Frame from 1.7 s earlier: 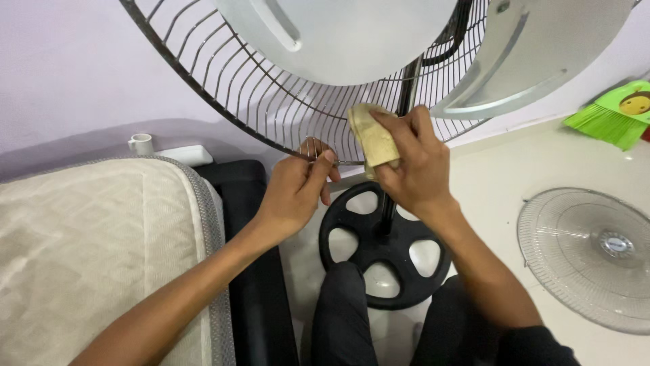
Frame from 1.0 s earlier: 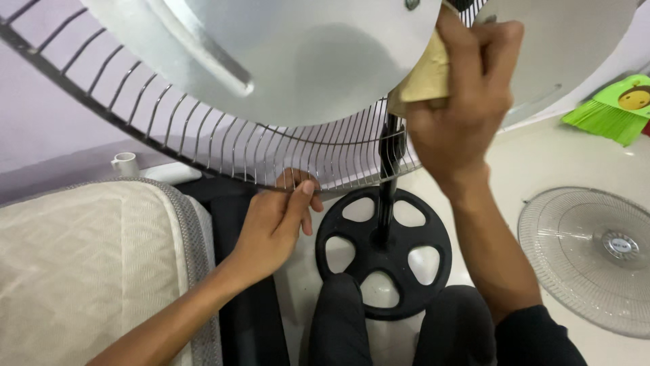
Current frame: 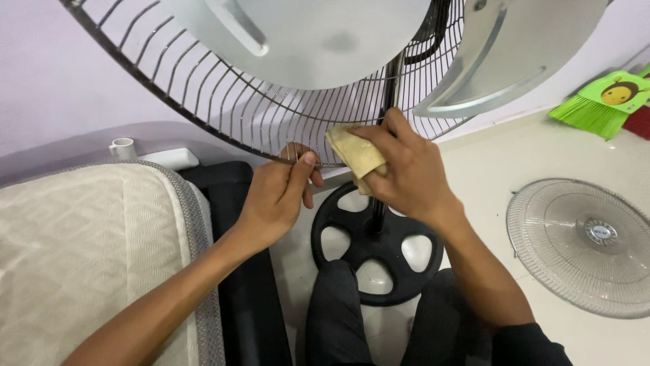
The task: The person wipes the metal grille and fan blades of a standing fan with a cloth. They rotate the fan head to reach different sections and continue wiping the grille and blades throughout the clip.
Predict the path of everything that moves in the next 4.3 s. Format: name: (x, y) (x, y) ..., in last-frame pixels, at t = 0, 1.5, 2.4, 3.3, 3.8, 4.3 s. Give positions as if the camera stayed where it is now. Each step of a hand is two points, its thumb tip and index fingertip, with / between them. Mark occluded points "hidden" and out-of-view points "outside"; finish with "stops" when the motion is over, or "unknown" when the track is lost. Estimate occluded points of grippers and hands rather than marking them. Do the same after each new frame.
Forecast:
yellow cloth: (355, 153) (351, 147) (369, 104) (359, 148) (398, 118) (374, 119)
standing fan head with metal blades and grille: (361, 46) (356, 37) (346, 37) (348, 42) (350, 47) (351, 52)
right hand: (361, 163)/(355, 131) (361, 161)/(351, 118) (366, 108)/(379, 69) (334, 186)/(363, 115) (415, 130)/(411, 99) (391, 139)/(391, 110)

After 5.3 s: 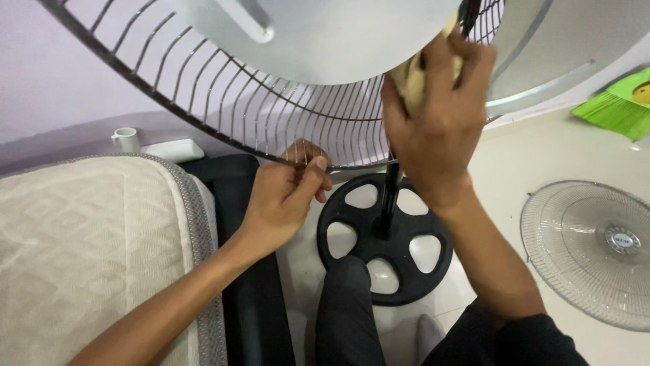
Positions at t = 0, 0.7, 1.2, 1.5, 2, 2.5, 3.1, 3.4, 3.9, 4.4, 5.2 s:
yellow cloth: (418, 75) (382, 156) (405, 91) (386, 107) (378, 145) (377, 150) (373, 169) (373, 173) (401, 89) (346, 82) (371, 124)
standing fan head with metal blades and grille: (366, 43) (385, 53) (364, 48) (371, 55) (395, 44) (414, 44) (448, 61) (451, 50) (428, 6) (400, 13) (407, 26)
left hand: (320, 162)/(327, 173) (321, 161)/(326, 175) (323, 167)/(325, 178) (328, 164)/(328, 181) (322, 171)/(298, 208) (334, 114)/(315, 97) outside/(293, 25) (313, 118)/(288, 110) (261, 174)/(226, 118) (234, 125)/(227, 123) (231, 117)/(223, 121)
right hand: (391, 80)/(422, 38) (381, 181)/(381, 136) (385, 96)/(394, 54) (386, 126)/(388, 87) (373, 166)/(377, 125) (372, 173)/(379, 128) (371, 194)/(373, 150) (368, 197)/(373, 154) (382, 121)/(414, 59) (341, 96)/(360, 58) (345, 133)/(370, 111)

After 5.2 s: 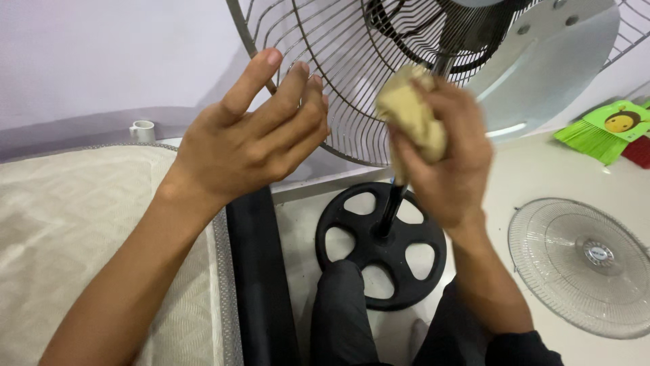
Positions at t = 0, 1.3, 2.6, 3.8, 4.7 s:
yellow cloth: (410, 112) (374, 143) (370, 134) (386, 96) (449, 46)
standing fan head with metal blades and grille: (462, 30) (460, 23) (464, 16) (448, 30) (437, 15)
left hand: (309, 94)/(298, 98) (321, 103)/(307, 99) (315, 114)/(304, 107) (337, 115)/(332, 103) (326, 112)/(311, 121)
right hand: (386, 119)/(412, 100) (364, 150)/(377, 119) (364, 141)/(381, 111) (370, 116)/(389, 90) (431, 31)/(464, 12)

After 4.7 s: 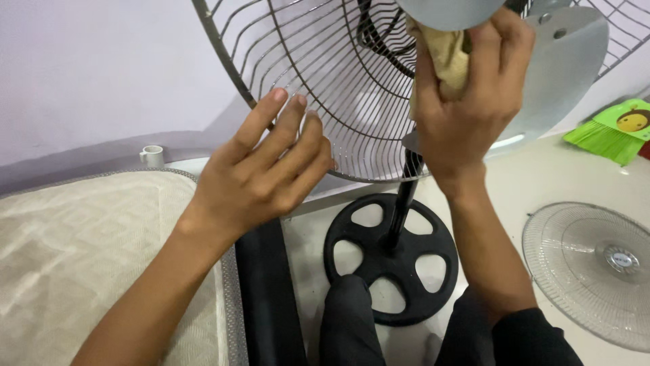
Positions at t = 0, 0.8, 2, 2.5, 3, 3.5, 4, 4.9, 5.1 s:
yellow cloth: (443, 59) (367, 158) (372, 140) (385, 164) (385, 85) (354, 135) (375, 137) (370, 110) (360, 151)
standing fan head with metal blades and grille: (427, 30) (435, 39) (445, 37) (444, 39) (445, 35) (436, 37) (440, 39) (437, 40) (437, 47)
left hand: (320, 131)/(306, 140) (348, 161)/(343, 133) (324, 137)/(304, 151) (321, 142)/(303, 146) (313, 136)/(296, 149) (336, 154)/(322, 135) (316, 130)/(304, 133) (315, 132)/(294, 137) (314, 129)/(297, 133)
right hand: (423, 44)/(455, 25) (345, 167)/(354, 136) (359, 148)/(377, 121) (368, 178)/(371, 143) (372, 91)/(395, 58) (347, 144)/(358, 118) (359, 152)/(373, 118) (355, 124)/(371, 102) (345, 157)/(356, 132)

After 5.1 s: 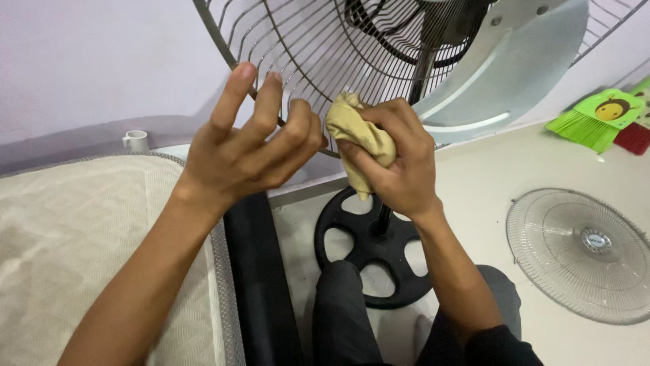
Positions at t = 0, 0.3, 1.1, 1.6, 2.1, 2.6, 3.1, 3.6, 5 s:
yellow cloth: (357, 136) (379, 123) (385, 87) (377, 158) (442, 37) (378, 88) (358, 153) (438, 55) (370, 156)
standing fan head with metal blades and grille: (437, 28) (440, 26) (445, 18) (444, 28) (424, 15) (441, 18) (433, 24) (426, 10) (439, 25)
left hand: (312, 113)/(295, 117) (330, 125)/(294, 116) (314, 119)/(299, 117) (321, 125)/(295, 118) (323, 125)/(299, 126) (320, 135)/(310, 134) (319, 140)/(318, 118) (312, 123)/(297, 127) (311, 122)/(296, 130)
right hand: (342, 143)/(353, 117) (364, 131)/(381, 101) (373, 92)/(391, 66) (363, 159)/(371, 133) (425, 27)/(458, 10) (364, 89)/(383, 71) (344, 159)/(346, 125) (419, 68)/(452, 36) (364, 166)/(364, 132)

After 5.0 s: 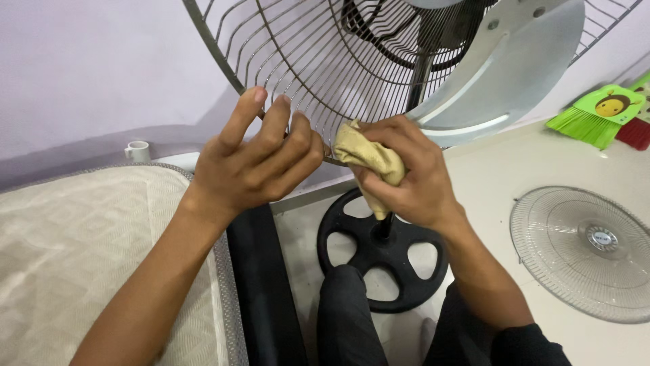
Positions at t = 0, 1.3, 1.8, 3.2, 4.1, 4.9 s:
yellow cloth: (369, 161) (374, 103) (377, 130) (383, 142) (352, 107) (418, 60)
standing fan head with metal blades and grille: (435, 30) (432, 34) (428, 34) (431, 25) (422, 35) (399, 24)
left hand: (309, 128)/(295, 136) (315, 135)/(294, 140) (313, 141)/(298, 130) (333, 138)/(343, 106) (288, 107)/(271, 107) (295, 115)/(279, 116)
right hand: (363, 170)/(363, 137) (361, 118)/(376, 87) (366, 144)/(377, 106) (364, 151)/(365, 110) (354, 135)/(345, 85) (415, 90)/(423, 42)

